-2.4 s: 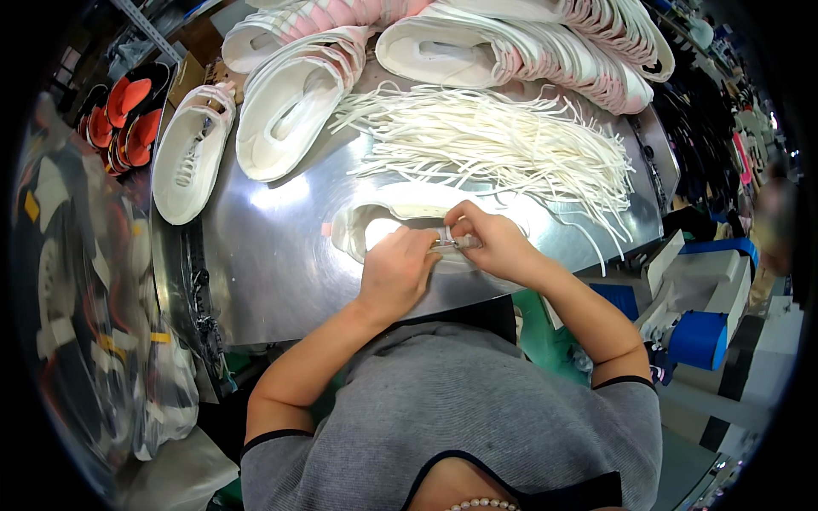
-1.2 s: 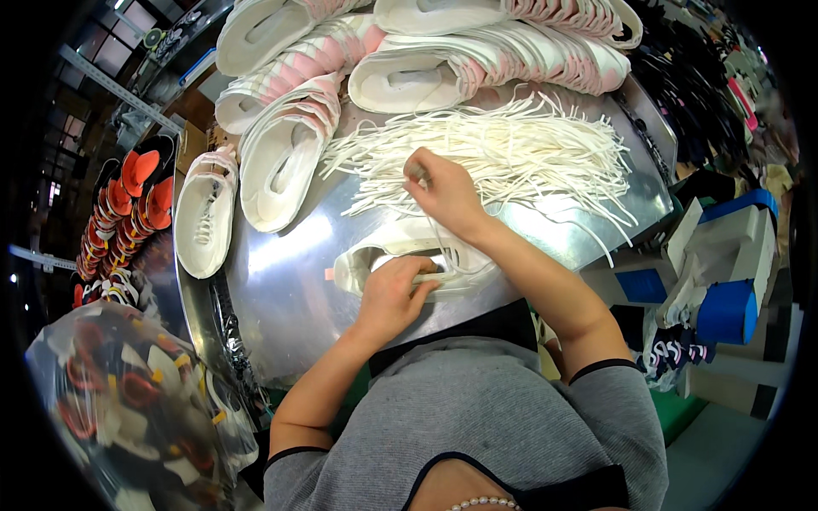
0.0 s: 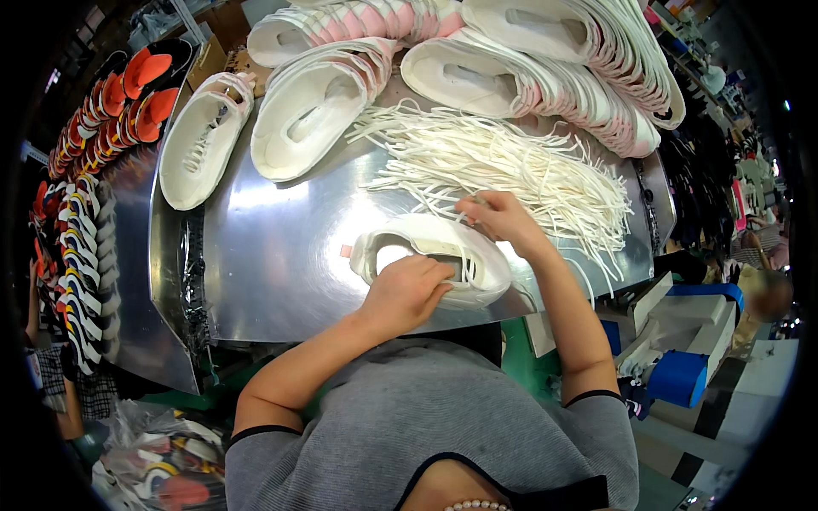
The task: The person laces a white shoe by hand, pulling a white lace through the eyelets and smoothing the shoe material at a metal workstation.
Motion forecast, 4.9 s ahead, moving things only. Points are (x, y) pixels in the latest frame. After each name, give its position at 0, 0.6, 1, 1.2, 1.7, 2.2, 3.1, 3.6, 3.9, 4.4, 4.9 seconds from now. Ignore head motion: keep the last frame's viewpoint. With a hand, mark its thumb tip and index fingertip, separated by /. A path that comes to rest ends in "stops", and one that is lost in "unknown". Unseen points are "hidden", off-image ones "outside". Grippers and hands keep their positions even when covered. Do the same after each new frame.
white shoe upper: (431, 252) (424, 252) (410, 259) (421, 252) (432, 257) (428, 260) (423, 260) (425, 259) (412, 266) (427, 249) (429, 253)
white shoelace: (467, 258) (463, 241) (456, 261) (472, 273) (458, 273) (454, 275) (451, 290) (446, 297) (321, 248) (447, 270) (441, 282)
small lacing hook tool: (478, 202) (494, 178) (496, 227) (497, 266) (471, 283) (468, 286) hidden hidden hidden hidden hidden
left hand: (448, 289)/(450, 277) (440, 290)/(440, 276) (437, 239)/(434, 256) (437, 244)/(431, 268) (440, 260)/(434, 259) (442, 267)/(433, 252) (429, 267)/(428, 275) (430, 262)/(421, 243) (133, 284)/(137, 248) (425, 278)/(419, 267) (421, 289)/(414, 278)
right hand: (463, 208)/(462, 215) (471, 186)/(474, 189) (474, 228)/(469, 234) (475, 268)/(464, 270) (455, 288)/(452, 295) (457, 292)/(455, 297) (464, 261)/(466, 253) (454, 230)/(456, 217) (453, 224)/(457, 216) (472, 289)/(469, 277) (451, 296)/(456, 294)

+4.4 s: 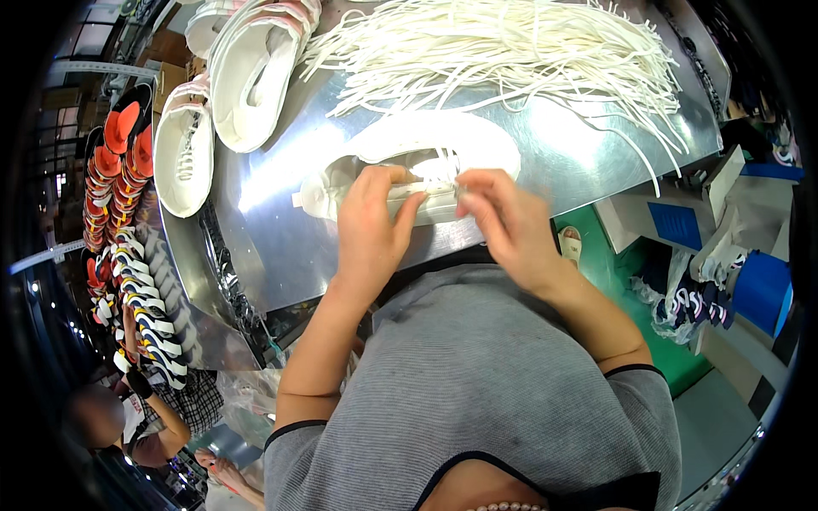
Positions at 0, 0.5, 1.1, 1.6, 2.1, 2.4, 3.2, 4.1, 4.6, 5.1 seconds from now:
white shoe upper: (409, 161) (419, 164) (394, 150) (388, 180) (385, 213) (383, 205) (377, 180) (370, 184) (331, 197) (341, 201)
white shoelace: (437, 179) (443, 195) hidden hidden (405, 208) (408, 210) hidden hidden (365, 231) (382, 226)
small lacing hook tool: hidden hidden hidden hidden (404, 162) (414, 165) hidden hidden hidden (403, 263)
left hand: (418, 195)/(405, 185) (421, 208)/(408, 198) (368, 197)/(365, 183) (386, 214)/(378, 207) (388, 203)/(361, 168) (395, 197)/(371, 173) (342, 207)/(331, 179) (367, 210)/(360, 182) (348, 219)/(335, 214) (350, 235)/(340, 228)
right hand: (470, 195)/(465, 180) (460, 208)/(467, 204) (356, 180)/(353, 165) (388, 148)/(380, 125) (382, 180)/(385, 177) (405, 180)/(408, 167) (345, 191)/(345, 174) (416, 180)/(415, 167) (419, 318)/(411, 311) (385, 276)/(389, 274)

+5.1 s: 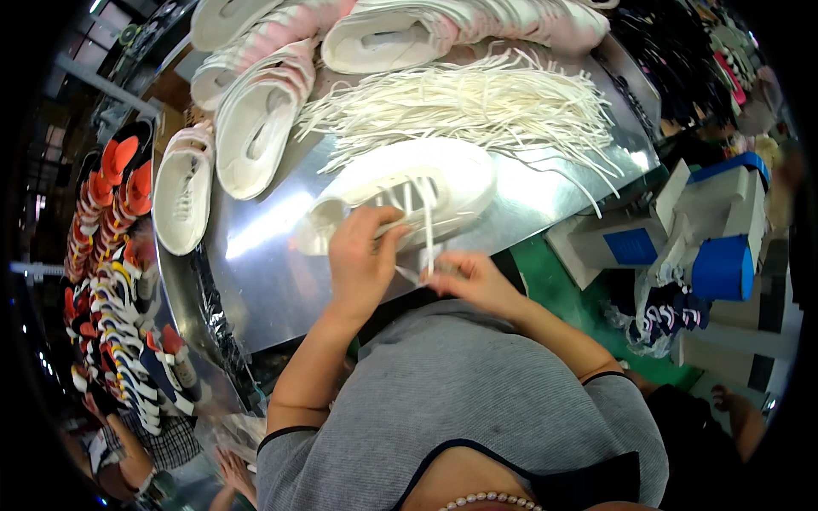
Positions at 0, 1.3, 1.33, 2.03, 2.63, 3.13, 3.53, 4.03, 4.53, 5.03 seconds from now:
white shoe upper: (399, 192) (388, 258) (386, 259) (387, 259) (397, 260) (392, 240) (375, 230) (396, 242) (388, 245) (383, 241)
white shoelace: (427, 227) (424, 265) (426, 264) (430, 267) (437, 278) (427, 278) (401, 254) (412, 261) (426, 269) (395, 256)
small lacing hook tool: (444, 267) (453, 267) (454, 271) (461, 281) (467, 290) hidden hidden hidden (463, 306) (445, 278)
left hand: (400, 228)/(393, 218) (414, 286)/(398, 282) (414, 287)/(398, 283) (416, 287)/(398, 283) (423, 288)/(409, 282) (411, 271)/(403, 267) (375, 259)/(369, 254) (399, 267)/(392, 261) (403, 266)/(400, 259) (392, 271)/(389, 270)
right hand: (426, 277)/(425, 280) (446, 280)/(440, 256) (450, 283)/(445, 259) (442, 287)/(447, 276) (444, 301)/(441, 274) (437, 276)/(433, 268) (420, 319)/(424, 321) (435, 263)/(422, 254) (446, 329)/(439, 318) (407, 273)/(412, 263)

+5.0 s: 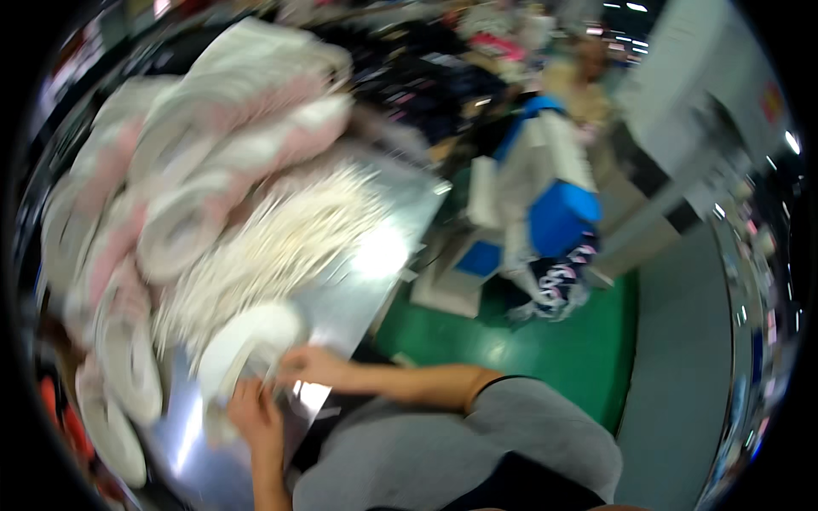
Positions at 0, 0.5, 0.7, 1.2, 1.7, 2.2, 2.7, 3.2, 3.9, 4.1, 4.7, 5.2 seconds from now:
white shoe upper: (249, 362) (266, 367) (267, 370) (271, 368) (246, 337) (285, 356) (287, 363) (274, 366) (249, 367) (250, 352) (238, 357) (237, 359)
white shoelace: (266, 370) (289, 400) (274, 366) (277, 364) (278, 364) (280, 364) (280, 364) (280, 364) (278, 357) (286, 351) (260, 350) (278, 383)
small lacing hook tool: (309, 372) (289, 357) (281, 351) (287, 350) hidden hidden hidden hidden (306, 349) (302, 349) (289, 349) (296, 348)
left hand: (267, 384)/(265, 384) (265, 389)/(261, 386) (274, 389)/(269, 383) (275, 384)/(271, 376) (265, 365)/(261, 352) (276, 380)/(269, 369) (283, 393)/(276, 386) (280, 402)/(271, 395) (276, 382)/(271, 379) (269, 372)/(266, 369) (269, 379)/(264, 374) (249, 385)/(245, 384)
right hand: (284, 381)/(287, 372) (293, 406)/(291, 399) (274, 369)/(274, 363) (276, 368)/(274, 363) (271, 352)/(269, 346) (336, 305)/(325, 286) (533, 92)/(558, 88) (421, 187)/(417, 200) (304, 352)/(298, 341) (330, 376)/(319, 368) (279, 363)/(288, 366) (340, 435)/(338, 431)

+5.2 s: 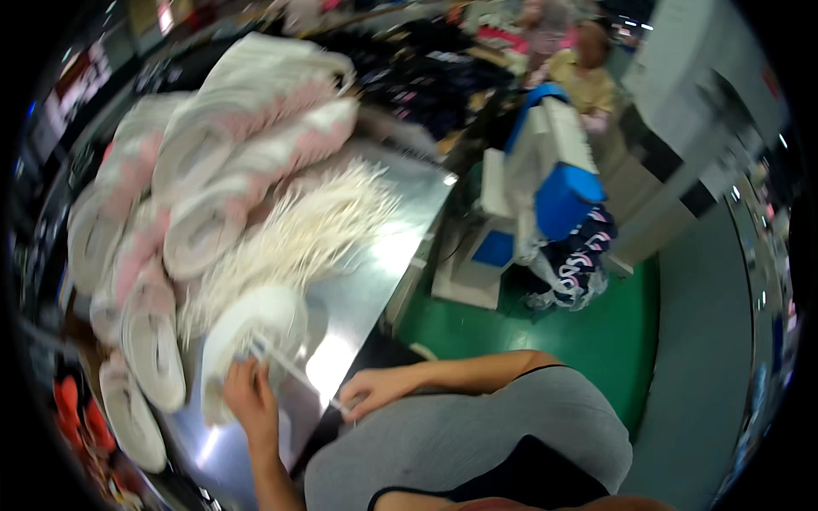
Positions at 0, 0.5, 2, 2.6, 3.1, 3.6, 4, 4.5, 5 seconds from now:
white shoe upper: (253, 345) (279, 356) (282, 357) (273, 372) (286, 371) stops
white shoelace: (291, 368) (294, 350) (298, 353) (291, 373) (283, 355) (296, 357) (300, 354) stops
small lacing hook tool: (308, 334) (314, 333) hidden (295, 366) (305, 360) (315, 354) (323, 350) (324, 345) (341, 325)
left hand: (263, 368)/(260, 367) (297, 365)/(293, 360) (307, 371)/(299, 368) (300, 389)/(297, 386) (309, 384)/(302, 379) (309, 379)/(298, 374) stops
right hand: (349, 417)/(348, 414) (307, 348)/(303, 341) (318, 363)/(321, 350) (306, 368)/(294, 363) (296, 283)/(291, 279) (313, 340)/(313, 333) (310, 358)/(325, 354) (316, 352)/(327, 349) (325, 336)/(322, 319)

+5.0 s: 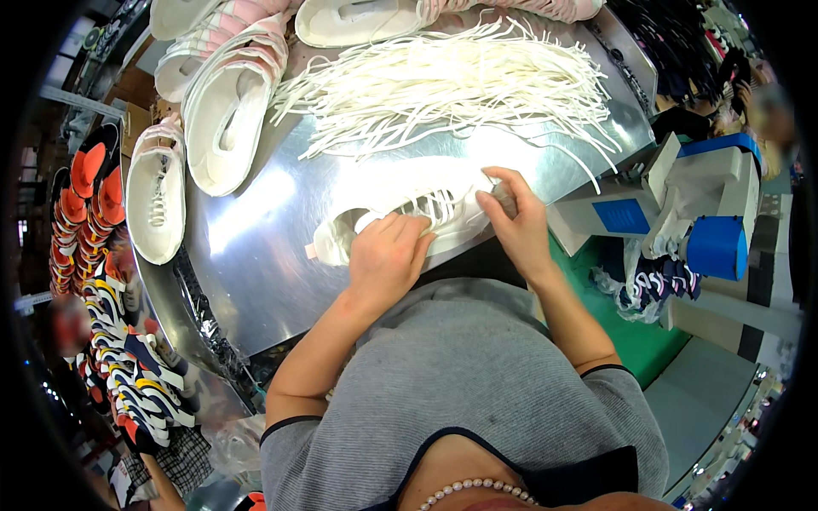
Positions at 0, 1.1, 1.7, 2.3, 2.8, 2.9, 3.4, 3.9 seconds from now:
white shoe upper: (403, 207) (417, 223) (415, 228) (413, 230) (412, 230) (412, 229) (407, 229) (408, 223)
white shoelace: (437, 207) (444, 215) (440, 205) (441, 234) (444, 237) (442, 237) (440, 230) (439, 220)
small lacing hook tool: (502, 197) (502, 156) (436, 142) (457, 217) (464, 223) (458, 222) (469, 218) (479, 215)
left hand: (431, 235)/(426, 226) (435, 252)/(427, 231) (443, 250)/(431, 217) (427, 222)/(403, 198) (424, 229)/(401, 204) (424, 230)/(404, 204) (419, 231)/(405, 194) (423, 228)/(403, 190)
right hand: (478, 197)/(482, 176) (475, 161)/(476, 158) (421, 161)/(422, 160) (442, 229)/(447, 210) (457, 228)/(462, 221) (453, 229)/(460, 222) (465, 208)/(466, 199) (453, 210)/(453, 192)

